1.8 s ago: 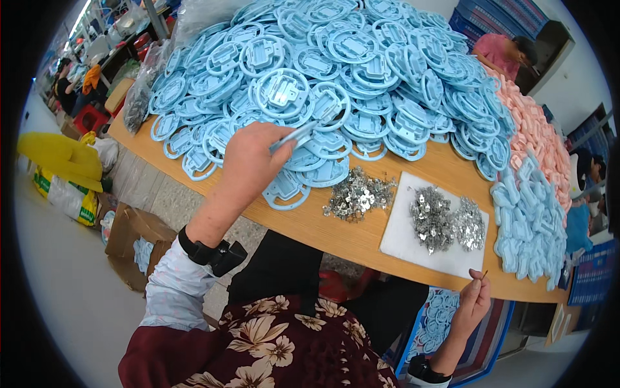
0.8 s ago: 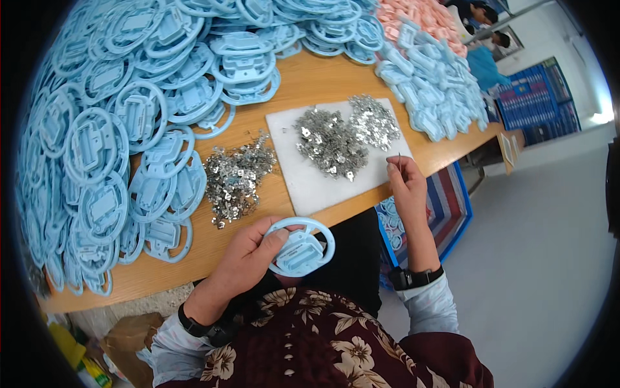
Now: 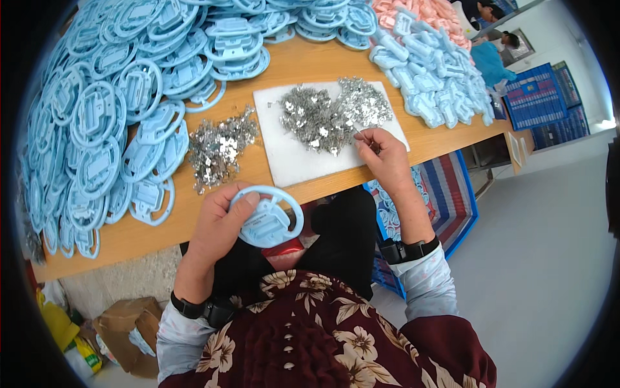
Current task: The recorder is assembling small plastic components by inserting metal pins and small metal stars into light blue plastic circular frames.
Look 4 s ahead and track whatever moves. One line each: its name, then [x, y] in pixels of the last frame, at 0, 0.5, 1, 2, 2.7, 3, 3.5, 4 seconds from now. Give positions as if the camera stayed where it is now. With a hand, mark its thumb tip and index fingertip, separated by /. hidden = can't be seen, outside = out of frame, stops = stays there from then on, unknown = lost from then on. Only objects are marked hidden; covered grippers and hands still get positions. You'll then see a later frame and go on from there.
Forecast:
light blue plastic circular frame: [266, 216] [264, 216] [273, 228] [289, 225] [284, 185] [283, 185] [283, 186] [292, 201]
thin metal pin tool: [371, 144] hidden hidden [332, 163] [340, 168] [336, 177] [332, 176] [329, 168]
small silver metal piece: hidden [357, 135] [359, 138] [308, 179] [316, 174] [310, 173] [307, 172] [313, 194]
left hand: [254, 197]/[265, 199] [251, 178]/[263, 185] [272, 187]/[279, 196] [301, 189]/[303, 191] [265, 163]/[268, 158] [263, 164]/[264, 158] [261, 165]/[263, 158] [286, 176]/[285, 157]
right hand: [360, 144]/[361, 139] [363, 139]/[363, 133] [365, 140]/[365, 138] [315, 178]/[310, 178] [322, 176]/[323, 173] [314, 177]/[316, 172] [311, 175]/[313, 170] [320, 191]/[317, 191]

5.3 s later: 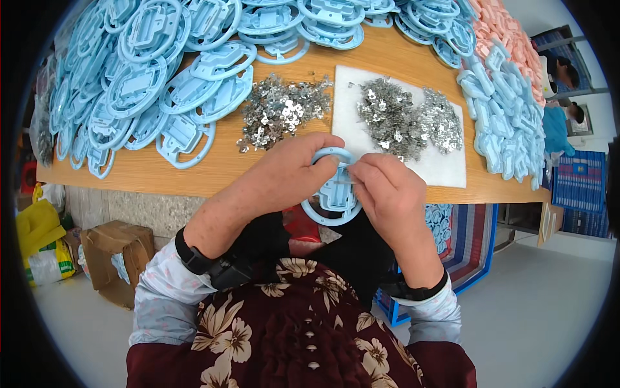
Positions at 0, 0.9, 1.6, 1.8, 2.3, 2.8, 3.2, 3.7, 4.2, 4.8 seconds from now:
light blue plastic circular frame: [333, 188] [335, 186] [335, 186] [335, 185] [336, 185] [355, 197] [345, 176] [263, 165] [268, 217] [274, 215]
thin metal pin tool: hidden hidden hidden [372, 177] [361, 176] [398, 173] [379, 153] [357, 131] [337, 113] [323, 131]
left hand: [332, 161]/[335, 149] [334, 160]/[337, 149] [334, 160]/[337, 149] [333, 159]/[335, 146] [339, 168]/[337, 148] [335, 178]/[343, 154] [314, 146]/[331, 143] [240, 126]/[260, 109] [260, 175]/[279, 171] [271, 174]/[292, 170]
right hand: [358, 179]/[358, 169] [374, 195]/[362, 169] [376, 198]/[365, 172] [373, 188]/[369, 170] [371, 185]/[370, 172] [390, 188]/[374, 183] [386, 165]/[368, 168] [375, 171]/[369, 164] [343, 126]/[346, 120] [328, 140]/[331, 135]

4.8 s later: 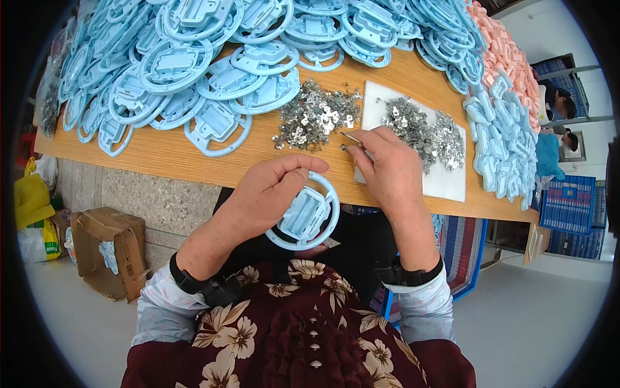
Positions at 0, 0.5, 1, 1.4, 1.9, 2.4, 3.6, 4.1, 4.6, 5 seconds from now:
light blue plastic circular frame: [302, 211] [311, 210] [314, 210] [345, 199] [345, 198] [345, 197] [335, 187] [337, 192] [332, 186] [330, 213]
thin metal pin tool: [353, 139] [364, 151] [366, 150] [372, 165] [378, 181] hidden [388, 183] [353, 191] [368, 192] hidden
small silver metal piece: [343, 147] [332, 163] [344, 174] [383, 166] [369, 179] hidden hidden hidden hidden hidden
left hand: [305, 172]/[322, 171] [327, 171]/[334, 173] [340, 179]/[336, 185] [368, 168]/[366, 171] [353, 158]/[359, 159] [353, 159]/[358, 160] [341, 170]/[362, 181] [345, 176]/[367, 189] [338, 173]/[367, 189] [330, 194]/[338, 169]
right hand: [357, 148]/[360, 143] [339, 165]/[344, 164] [354, 175]/[353, 174] [389, 170]/[388, 171] [374, 186]/[381, 180] [378, 182]/[384, 176] [389, 194]/[382, 195] [360, 199]/[363, 203] [376, 198]/[377, 203] [432, 174]/[433, 173]

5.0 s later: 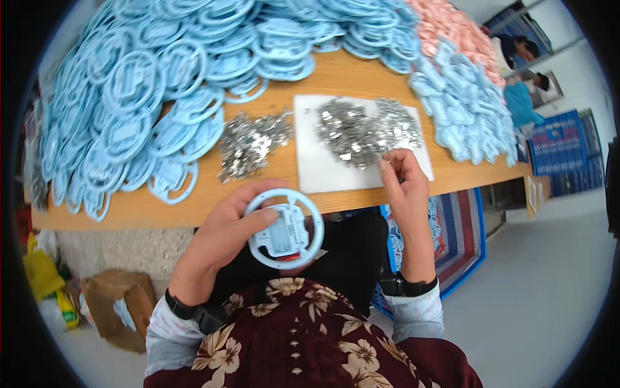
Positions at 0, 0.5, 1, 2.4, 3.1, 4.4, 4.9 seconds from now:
light blue plastic circular frame: [284, 229] [282, 206] [291, 209] [287, 210] [280, 213] [293, 237] [290, 236]
small silver metal piece: hidden hidden hidden hidden hidden [285, 187] [299, 194]
left hand: [276, 212]/[284, 186] [278, 189]/[282, 174] [291, 189]/[296, 181] [292, 190]/[296, 173] [284, 181]/[289, 169] [284, 192]/[304, 197] [292, 196]/[309, 204]
right hand: [386, 164]/[387, 163] [399, 153]/[402, 148] [399, 155]/[401, 151] [405, 146]/[405, 140] [293, 233]/[262, 173] [289, 191]/[279, 172] [305, 202]/[302, 191]

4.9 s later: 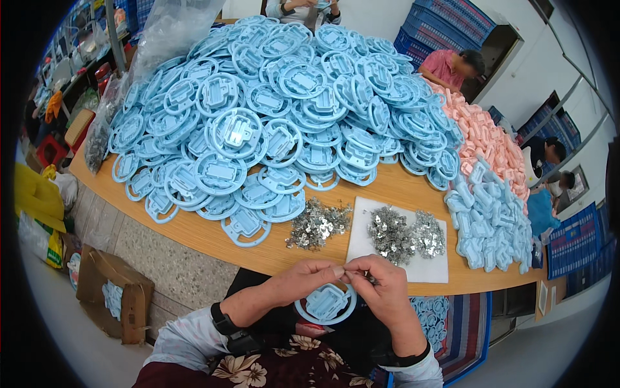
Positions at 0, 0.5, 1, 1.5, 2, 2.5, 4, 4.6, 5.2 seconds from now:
light blue plastic circular frame: [325, 300] [327, 295] [329, 285] [339, 277] [337, 277] [338, 278] [338, 278] [337, 277] [354, 295]
thin metal pin tool: hidden hidden hidden [384, 268] [363, 260] [357, 259] hidden hidden [378, 270]
small silver metal piece: [344, 271] [349, 276] [366, 265] [361, 280] [353, 268] [350, 266] hidden hidden hidden
left hand: [338, 271]/[347, 280] [342, 278]/[345, 280] [335, 263]/[344, 261] [332, 255]/[345, 251] [331, 255]/[336, 255] [332, 255]/[336, 254] [332, 254]/[337, 253] [332, 254]/[336, 253] [344, 277]/[356, 263]
right hand: [348, 277]/[349, 268] [351, 278]/[351, 271] [369, 270]/[368, 271] [366, 282]/[362, 281] [356, 272]/[359, 269] [354, 269]/[359, 267] [365, 284]/[358, 269] [366, 280]/[361, 271] [376, 277]/[368, 271]

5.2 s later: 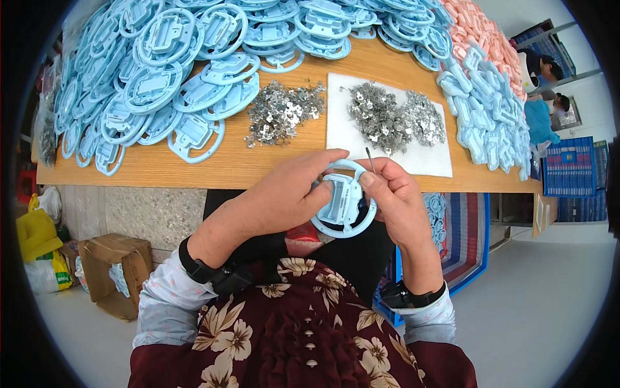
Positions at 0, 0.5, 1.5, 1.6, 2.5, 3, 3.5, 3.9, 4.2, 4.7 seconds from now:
light blue plastic circular frame: [343, 199] [311, 177] [310, 183] [309, 185] [323, 181] [316, 200] [296, 205] stops
thin metal pin tool: [370, 161] [332, 182] [338, 189] [339, 189] [372, 199] [363, 179] [295, 134] [296, 133] [299, 134] hidden
left hand: [326, 175]/[340, 156] [316, 163]/[345, 169] [319, 169]/[349, 173] [318, 168]/[348, 173] [321, 161]/[337, 161] [325, 197]/[324, 176] [311, 181]/[310, 179] [312, 184]/[312, 182] [311, 180]/[313, 176] [299, 159]/[307, 167]
right hand: [369, 171]/[356, 165] [341, 188]/[345, 180] [347, 187]/[347, 199] [349, 185]/[349, 198] [350, 208]/[356, 198] [359, 193]/[352, 190] [303, 140]/[307, 136] [300, 143]/[309, 140] [296, 144]/[310, 141] [311, 138]/[310, 132]

